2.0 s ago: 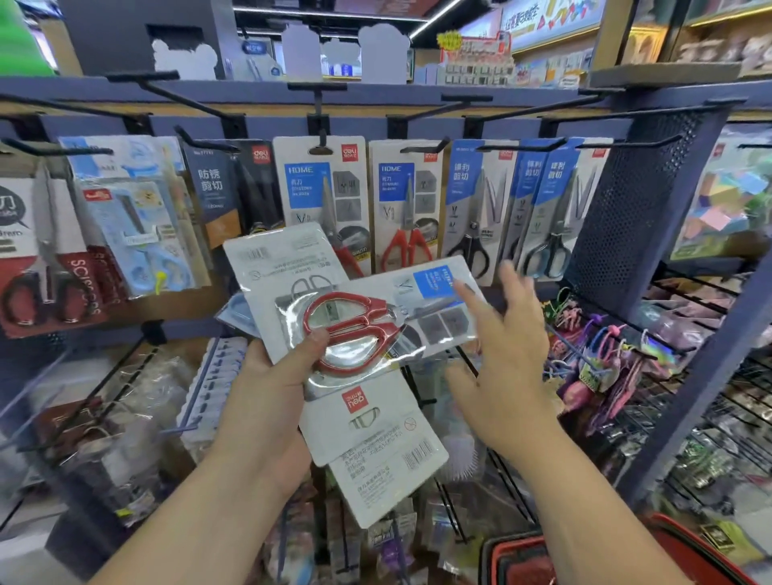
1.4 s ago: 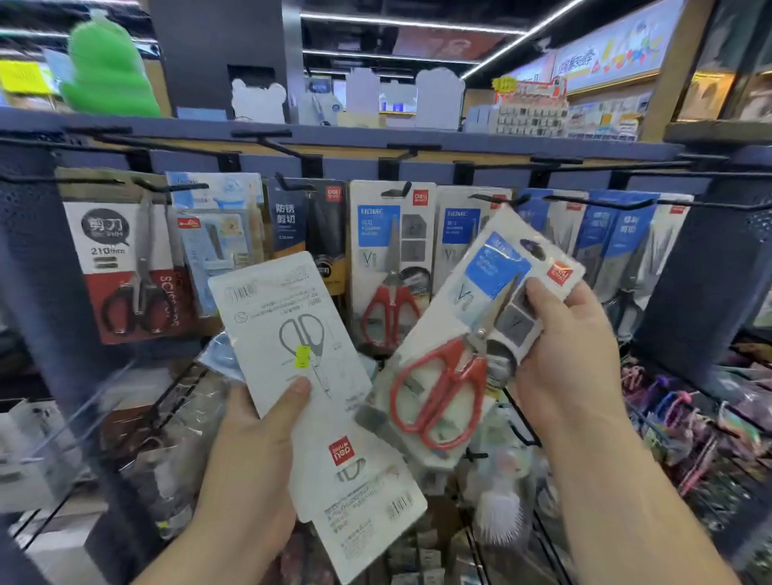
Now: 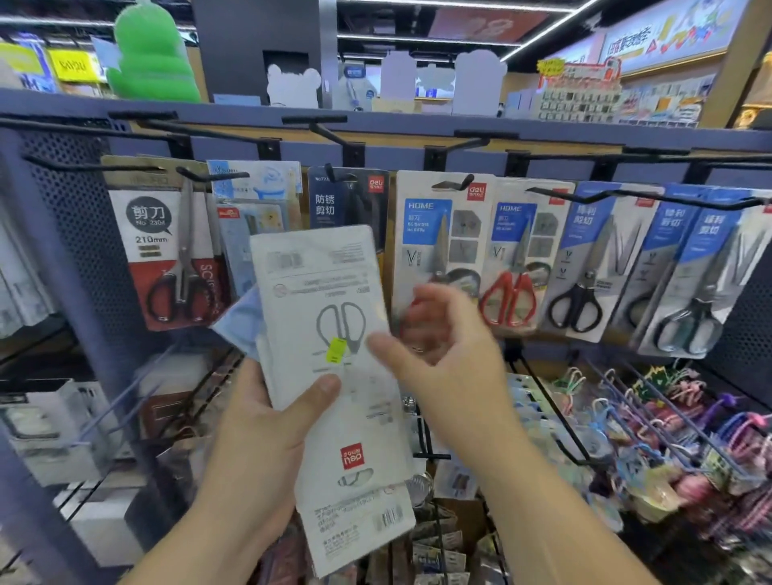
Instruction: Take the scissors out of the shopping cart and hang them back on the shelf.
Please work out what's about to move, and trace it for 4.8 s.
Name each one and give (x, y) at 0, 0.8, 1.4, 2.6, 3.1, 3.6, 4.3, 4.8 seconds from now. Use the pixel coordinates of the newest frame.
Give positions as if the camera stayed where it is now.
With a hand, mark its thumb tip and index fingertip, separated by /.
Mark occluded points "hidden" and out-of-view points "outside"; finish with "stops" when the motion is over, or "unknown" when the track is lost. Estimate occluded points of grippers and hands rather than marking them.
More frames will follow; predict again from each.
red-handled scissors pack: (332, 356) (501, 329) (453, 422) (481, 325) (462, 304) (442, 273) (442, 258) (442, 258)
smaller red-handled scissors pack: (358, 519) (380, 490) (406, 565) (430, 496) (347, 428) (331, 407) (374, 450) (508, 424)
light blue scissors pack: (241, 326) (317, 346) (369, 378) (336, 336) (270, 318) (258, 295) (306, 325) (315, 369)
green scissors pack: hidden (369, 339) hidden (395, 319) (322, 297) (310, 275) (353, 303) (341, 469)
left hand: (336, 383)/(316, 339) (353, 374)/(357, 361) (380, 395)/(418, 399) (370, 369)/(377, 344) (303, 335)/(308, 321) (291, 317)/(297, 300) (329, 348)/(341, 334) (274, 349)/(294, 336)
right hand: (373, 334)/(407, 295) (535, 343)/(530, 320) (510, 435)/(483, 411) (525, 285)/(519, 257) (489, 259)/(480, 233) (455, 232)/(462, 226) (372, 462)/(433, 354) (512, 410)/(496, 387)

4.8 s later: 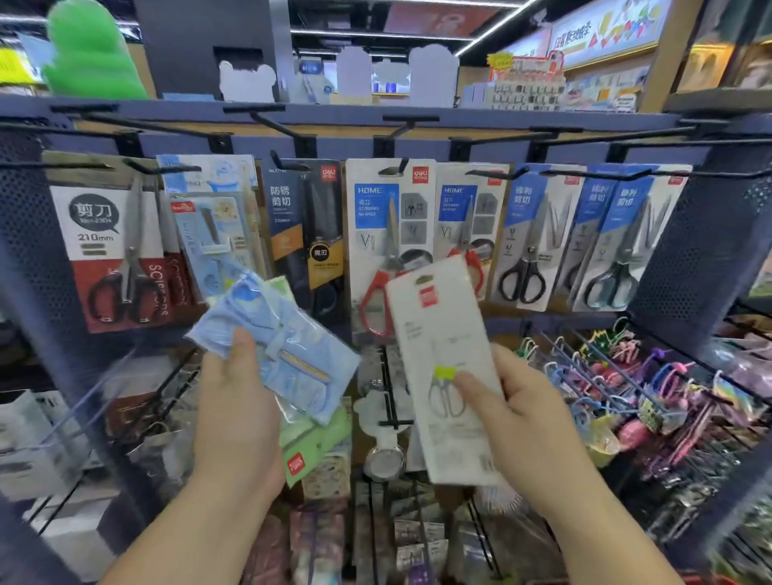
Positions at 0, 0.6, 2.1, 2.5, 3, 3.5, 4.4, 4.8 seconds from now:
smaller red-handled scissors pack: (446, 372) (379, 374) (497, 262) (482, 246) (469, 238) stops
light blue scissors pack: (277, 347) (331, 404) (370, 335) (376, 335) (376, 337) (407, 369) (241, 358) (160, 373)
green scissors pack: (308, 437) (349, 500) (376, 425) (380, 421) (380, 424) (367, 379) (149, 385) (109, 366)
left hand: (236, 330)/(255, 318) (316, 348)/(342, 331) (351, 296)/(364, 271) (359, 296)/(370, 272) (359, 300)/(372, 276) (400, 329)/(394, 304) (167, 353)/(169, 325) (131, 389)/(132, 343)
right hand: (458, 367)/(442, 346) (374, 389)/(420, 317) (508, 246)/(505, 265) (493, 240)/(486, 239) (482, 252)/(481, 258) (401, 370)/(413, 344) (258, 368)/(301, 363) (184, 318)/(238, 284)

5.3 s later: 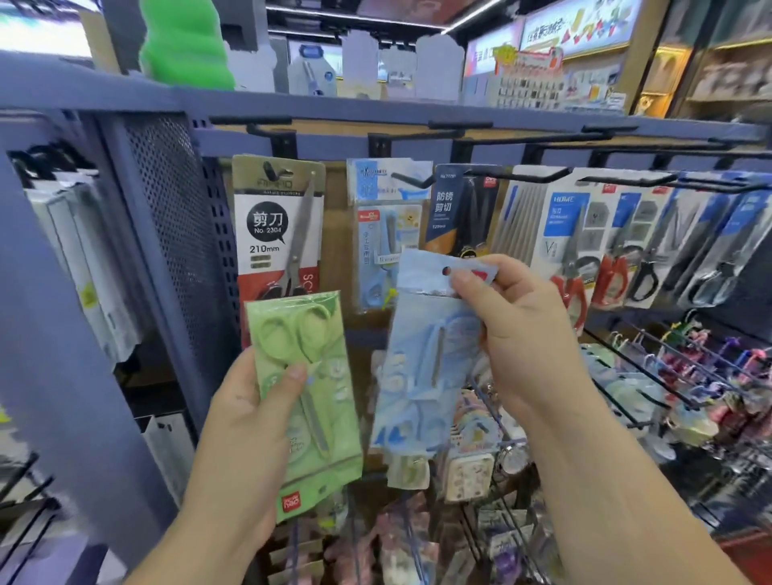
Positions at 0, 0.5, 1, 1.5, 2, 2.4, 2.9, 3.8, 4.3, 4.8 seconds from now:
light blue scissors pack: (428, 352) (422, 278) (423, 264) (411, 268) (406, 268) (405, 264) (440, 269) (500, 266) stops
green scissors pack: (305, 402) (298, 388) (297, 377) (299, 361) (264, 274) (292, 266) (352, 321) (400, 290) (404, 287) (384, 259)
left hand: (295, 360)/(310, 339) (288, 349)/(306, 324) (285, 339)/(303, 315) (284, 314)/(304, 311) (231, 296)/(180, 236) (235, 279)/(243, 289) (349, 312)/(351, 310) (412, 183)/(378, 246) (391, 193)/(377, 249) (374, 207)/(372, 247)
right hand: (454, 275)/(451, 281) (455, 172)/(442, 201) (458, 151)/(456, 206) (441, 169)/(440, 207) (431, 212)/(421, 206) (390, 264)/(393, 238) (394, 272)/(398, 250) (456, 196)/(423, 212) (471, 146)/(439, 219) (422, 170)/(425, 220)

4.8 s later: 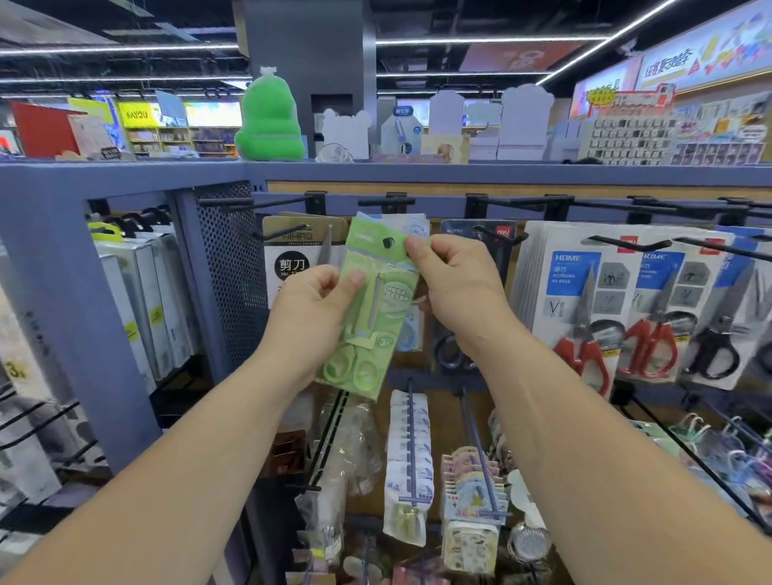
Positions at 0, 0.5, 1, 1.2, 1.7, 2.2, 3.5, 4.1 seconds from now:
green scissors pack: (370, 308) (384, 286) hidden hidden hidden hidden hidden hidden
left hand: (361, 262)/(362, 296) (362, 291)/(347, 285) (567, 541)/(555, 523) outside outside outside outside outside
right hand: (407, 231)/(420, 274) (428, 248)/(425, 259) outside outside outside outside outside outside

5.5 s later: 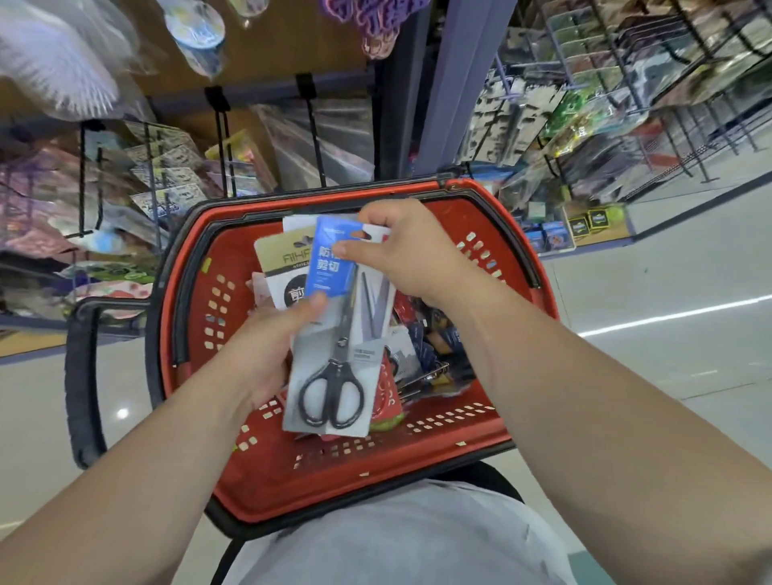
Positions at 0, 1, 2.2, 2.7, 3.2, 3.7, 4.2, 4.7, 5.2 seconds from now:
bunch of scissors packs with red-and-white card: (287, 283) (195, 306) (178, 320) (207, 307) (233, 316) (272, 274) (270, 277) (268, 280) (267, 283)
black-handled scissors pack: (340, 326) (263, 336) (252, 357) (270, 351) (292, 358) (324, 327) (323, 398) (330, 416) (335, 406)
black-handled scissors pack: (404, 356) (404, 356) (403, 346) (404, 340) (421, 301) (387, 292) (337, 320) (329, 308) (327, 299)
black-handled scissors pack: hidden hidden (401, 377) (397, 372) (399, 338) (367, 340) (381, 415) (368, 405) (373, 391)
left hand: (333, 299)/(343, 288) (272, 334)/(257, 305) (261, 343)/(242, 318) (281, 335)/(264, 311) (301, 342)/(285, 319) (329, 290)/(316, 282) (346, 322)/(348, 307) (338, 318)/(343, 300) (337, 306)/(342, 292)
right hand: (336, 251)/(363, 258) (365, 394)/(362, 346) (430, 345)/(440, 335) (424, 365)/(420, 326) (438, 337)/(427, 307) (397, 313)/(383, 280) (350, 355)/(341, 273) (343, 366)/(340, 306) (361, 319)/(355, 291)

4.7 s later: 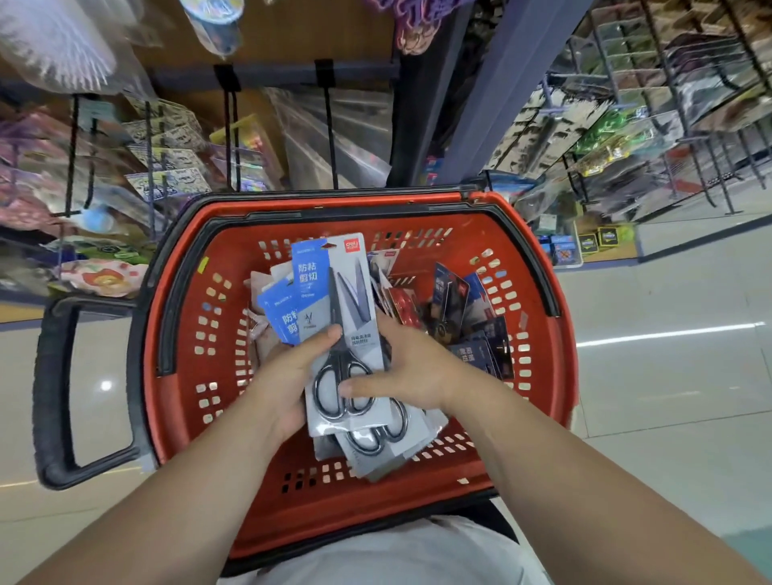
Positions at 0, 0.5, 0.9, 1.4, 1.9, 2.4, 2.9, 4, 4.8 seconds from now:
bunch of scissors packs with red-and-white card: (266, 286) (264, 288) (256, 276) (61, 274) hidden hidden hidden hidden hidden
black-handled scissors pack: (338, 334) (340, 323) (361, 281) (315, 239) hidden hidden hidden hidden hidden
black-handled scissors pack: (368, 434) (375, 420) (348, 399) (267, 400) outside hidden hidden hidden hidden
left hand: (343, 336)/(349, 316) (342, 322)/(349, 308) (335, 337)/(336, 316) (226, 323)/(232, 308) outside unknown
right hand: (344, 389)/(345, 320) (367, 339)/(363, 307) (391, 298)/(384, 283) (374, 249)/(352, 221) unknown

